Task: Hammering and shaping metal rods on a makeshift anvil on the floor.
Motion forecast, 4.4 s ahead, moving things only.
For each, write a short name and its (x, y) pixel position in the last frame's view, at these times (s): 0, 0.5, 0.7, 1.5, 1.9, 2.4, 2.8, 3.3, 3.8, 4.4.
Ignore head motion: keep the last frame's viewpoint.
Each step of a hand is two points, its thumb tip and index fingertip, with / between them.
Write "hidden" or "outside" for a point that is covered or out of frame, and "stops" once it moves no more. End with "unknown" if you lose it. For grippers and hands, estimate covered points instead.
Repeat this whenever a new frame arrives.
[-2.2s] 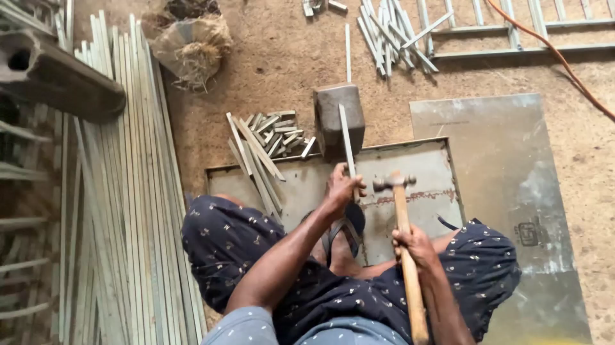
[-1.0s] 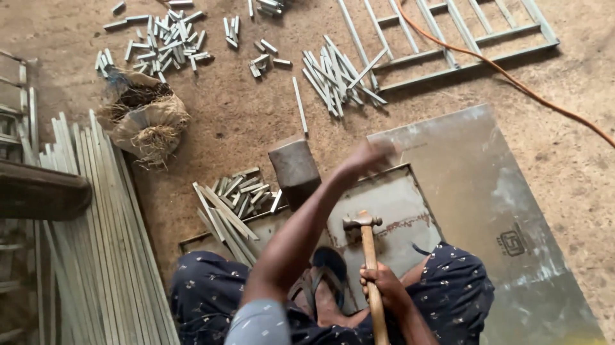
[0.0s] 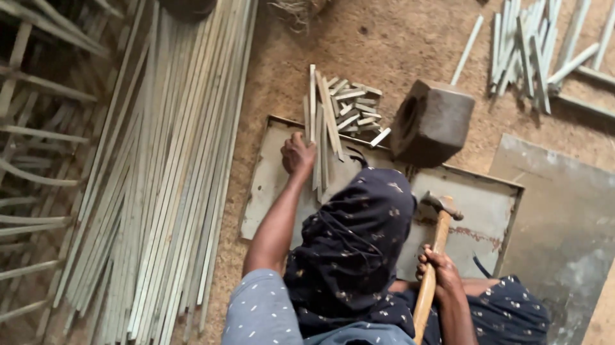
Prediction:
ball-peen hammer with wooden handle: (434, 257) (435, 252) (438, 251) (419, 248) (415, 232) (420, 266) (438, 277) (537, 208) (546, 204) (505, 216)
short square metal rod: (307, 129) (307, 132) (311, 132) (327, 95) (443, 140) (407, 142) (428, 140) stops
left hand: (314, 143)/(300, 135) (316, 144)/(307, 145) (315, 147)/(308, 142) (309, 110)/(315, 99) (427, 139)/(412, 138) (391, 137)/(386, 135) (404, 136)/(399, 138) (397, 138)/(397, 137) stops
right hand: (427, 251)/(426, 246) (429, 246)/(426, 242) (431, 246)/(428, 242) (406, 251)/(404, 254) (397, 242)/(397, 239) (416, 256)/(415, 261) (434, 256)/(438, 257) (501, 223)/(517, 222) (511, 221)/(528, 211) (489, 223)/(507, 216)

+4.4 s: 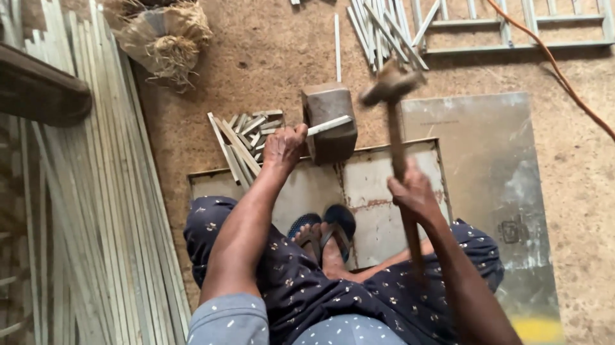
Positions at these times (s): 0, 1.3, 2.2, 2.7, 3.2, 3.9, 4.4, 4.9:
ball-peen hammer with wooden handle: (400, 168) (397, 185) (404, 160) (408, 198) (385, 182) (391, 191) (378, 180) (374, 160)
short square metal rod: (313, 129) (306, 129) (309, 132) (313, 128) (309, 130) (295, 134) stops
left hand: (295, 137)/(296, 134) (292, 133)/(292, 131) (295, 138)/(294, 135) (294, 128)/(297, 128) (285, 130)/(288, 128) (272, 135)/(274, 135) (277, 136)/(275, 139) (281, 139)/(279, 140)
right hand: (391, 179)/(402, 166) (383, 180)/(392, 166) (389, 176)/(400, 168) (391, 204)/(400, 198) (376, 186)/(384, 178) (377, 185)/(384, 174) (373, 194)/(381, 183) (373, 186)/(380, 166)

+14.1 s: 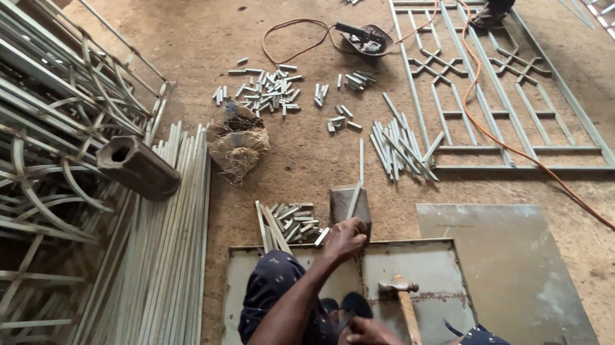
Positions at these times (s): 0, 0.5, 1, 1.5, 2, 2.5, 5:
left hand: (362, 234)/(362, 228) (332, 239)/(332, 230) (331, 242)/(330, 235) (343, 239)/(330, 225) (349, 235)/(344, 235) (350, 235)/(347, 234) (347, 223)/(343, 226)
right hand: (350, 341)/(352, 329) (355, 323)/(360, 313) (356, 319)/(361, 310) (382, 297)/(385, 291) (397, 295)/(410, 286) (408, 308)/(410, 307) unknown

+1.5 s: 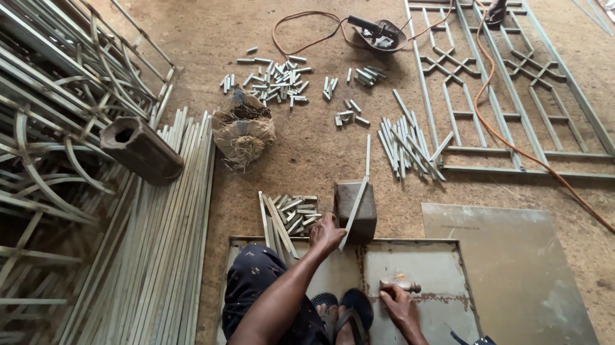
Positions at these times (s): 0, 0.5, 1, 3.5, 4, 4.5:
short square metal rod: (354, 213) (355, 209) (360, 206) (355, 195) stops
left hand: (345, 231)/(333, 217) (352, 228)/(347, 227) (352, 228)/(350, 227) (350, 216)/(346, 219) (353, 218)/(348, 220) (351, 221)/(346, 222)
right hand: (380, 292)/(383, 287) (395, 292)/(409, 284) (405, 305)/(406, 304) unknown

